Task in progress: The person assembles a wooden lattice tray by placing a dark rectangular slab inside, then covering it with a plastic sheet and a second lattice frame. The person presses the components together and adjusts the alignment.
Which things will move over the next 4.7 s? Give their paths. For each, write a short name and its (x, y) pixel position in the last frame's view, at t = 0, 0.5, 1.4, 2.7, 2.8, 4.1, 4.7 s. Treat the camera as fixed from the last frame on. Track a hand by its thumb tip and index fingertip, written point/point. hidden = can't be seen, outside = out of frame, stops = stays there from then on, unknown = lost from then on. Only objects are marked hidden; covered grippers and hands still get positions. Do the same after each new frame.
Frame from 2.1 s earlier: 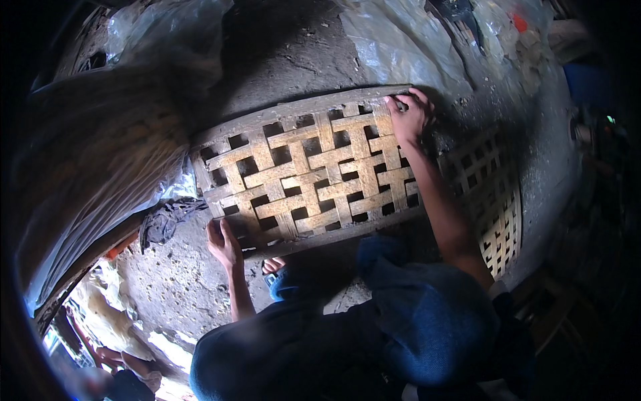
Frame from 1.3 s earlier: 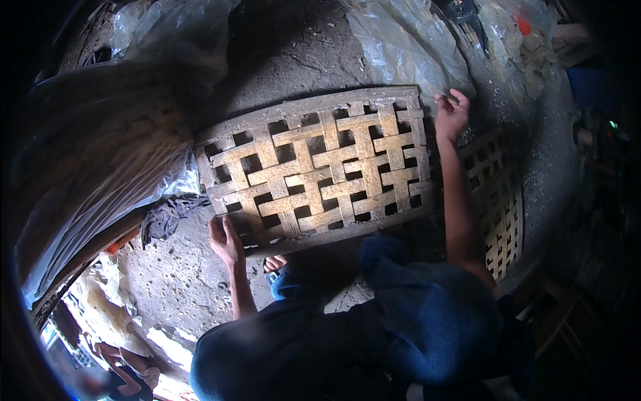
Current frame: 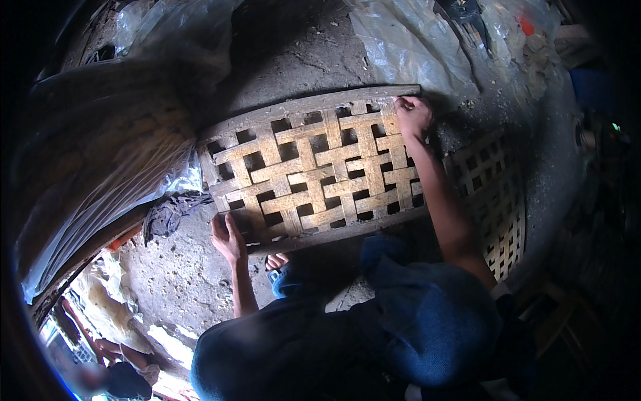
right hand: (394, 98)/(402, 99) (421, 95)/(429, 91) (388, 102)/(396, 97) (363, 103)/(370, 104) (364, 103)/(371, 103) (350, 106)/(357, 101) (365, 90)/(367, 87)

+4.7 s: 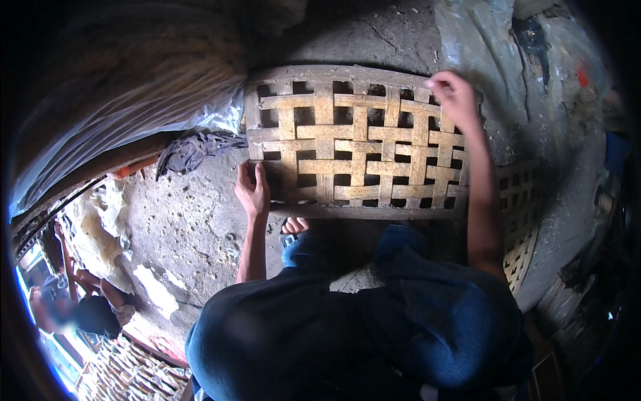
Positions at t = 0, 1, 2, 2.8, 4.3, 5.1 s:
right hand: (432, 82)/(433, 79) (427, 92)/(438, 93) (539, 115)/(535, 115) (358, 193)/(344, 182) (342, 205)/(336, 205) (399, 135)/(394, 134)

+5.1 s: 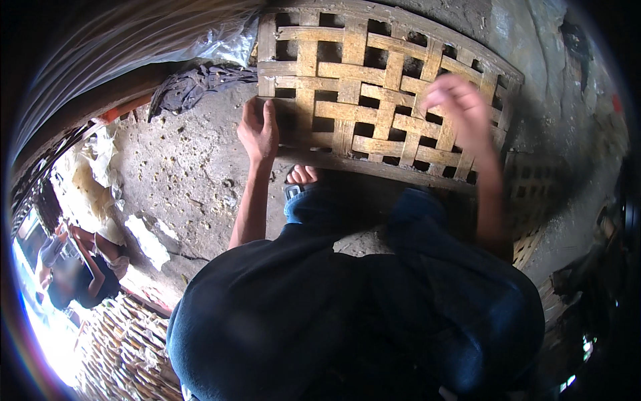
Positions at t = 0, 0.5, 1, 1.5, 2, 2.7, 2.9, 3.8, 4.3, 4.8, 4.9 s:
left hand: (269, 100)/(260, 97) (269, 99)/(261, 97) (269, 99)/(260, 97) (269, 98)/(261, 97) (268, 99)/(265, 100) (268, 114)/(270, 113) stops
right hand: (440, 92)/(434, 90) (525, 107)/(542, 104) (560, 137)/(560, 128) (446, 118)/(447, 109) (350, 161)/(362, 157) (361, 176)/(371, 171) (355, 168)/(366, 170) (570, 165)/(571, 166) (434, 165)/(441, 166) (405, 173)/(422, 173) (406, 173)/(421, 173)

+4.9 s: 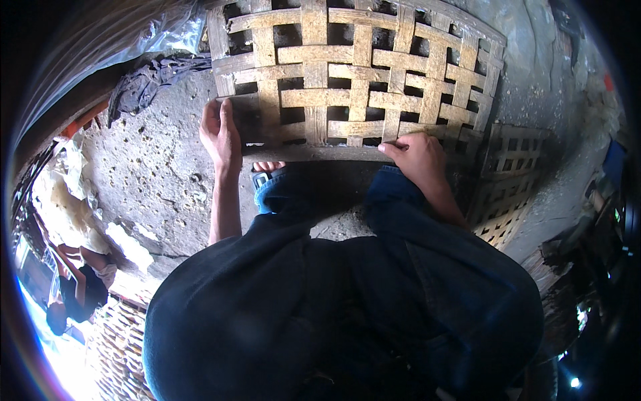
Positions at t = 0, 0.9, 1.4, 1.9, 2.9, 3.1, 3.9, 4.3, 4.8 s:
right hand: (381, 150)/(398, 148) (394, 144)/(401, 147) (437, 139)/(435, 141) (537, 117)/(532, 113) (535, 118)/(540, 126) (541, 115)/(554, 119) (465, 146)/(469, 145) (439, 151)/(453, 154) (445, 151)/(452, 151)

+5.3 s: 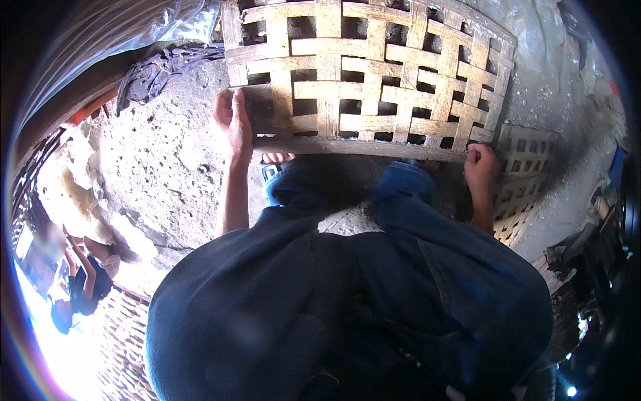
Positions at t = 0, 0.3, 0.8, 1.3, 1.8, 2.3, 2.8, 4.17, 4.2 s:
left hand: (238, 90)/(241, 93) (237, 82)/(225, 79) (244, 66)/(228, 66) (234, 66)/(228, 67) (244, 68)/(229, 69) (210, 71)/(212, 73) (241, 48)/(220, 60) (237, 37)/(224, 31) (244, 32)/(230, 25)
right hand: (470, 147)/(472, 146) (519, 138)/(516, 137) (568, 111)/(581, 117) (517, 98)/(528, 95) (505, 94)/(516, 87) (455, 91)/(464, 75) (385, 119)/(380, 105) (407, 99)/(409, 89) (407, 99)/(410, 90)

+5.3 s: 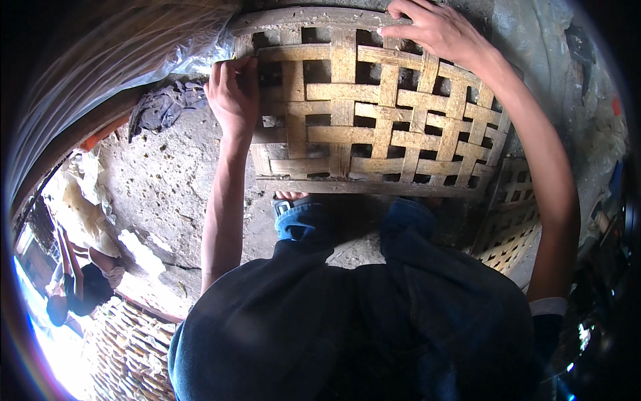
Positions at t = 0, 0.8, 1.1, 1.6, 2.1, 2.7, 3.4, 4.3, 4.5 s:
left hand: (253, 63)/(248, 61) (253, 63)/(247, 59) (252, 63)/(249, 59) (322, 98)/(325, 84) (277, 102)/(275, 86) unknown
right hand: (406, 38)/(381, 34) (448, 30)/(442, 23) (497, 118)/(495, 112) (439, 142)/(442, 142) (541, 136)/(540, 131) (480, 71)/(493, 70) (480, 66)/(489, 67) (540, 115)/(543, 109) (510, 82)/(518, 82)

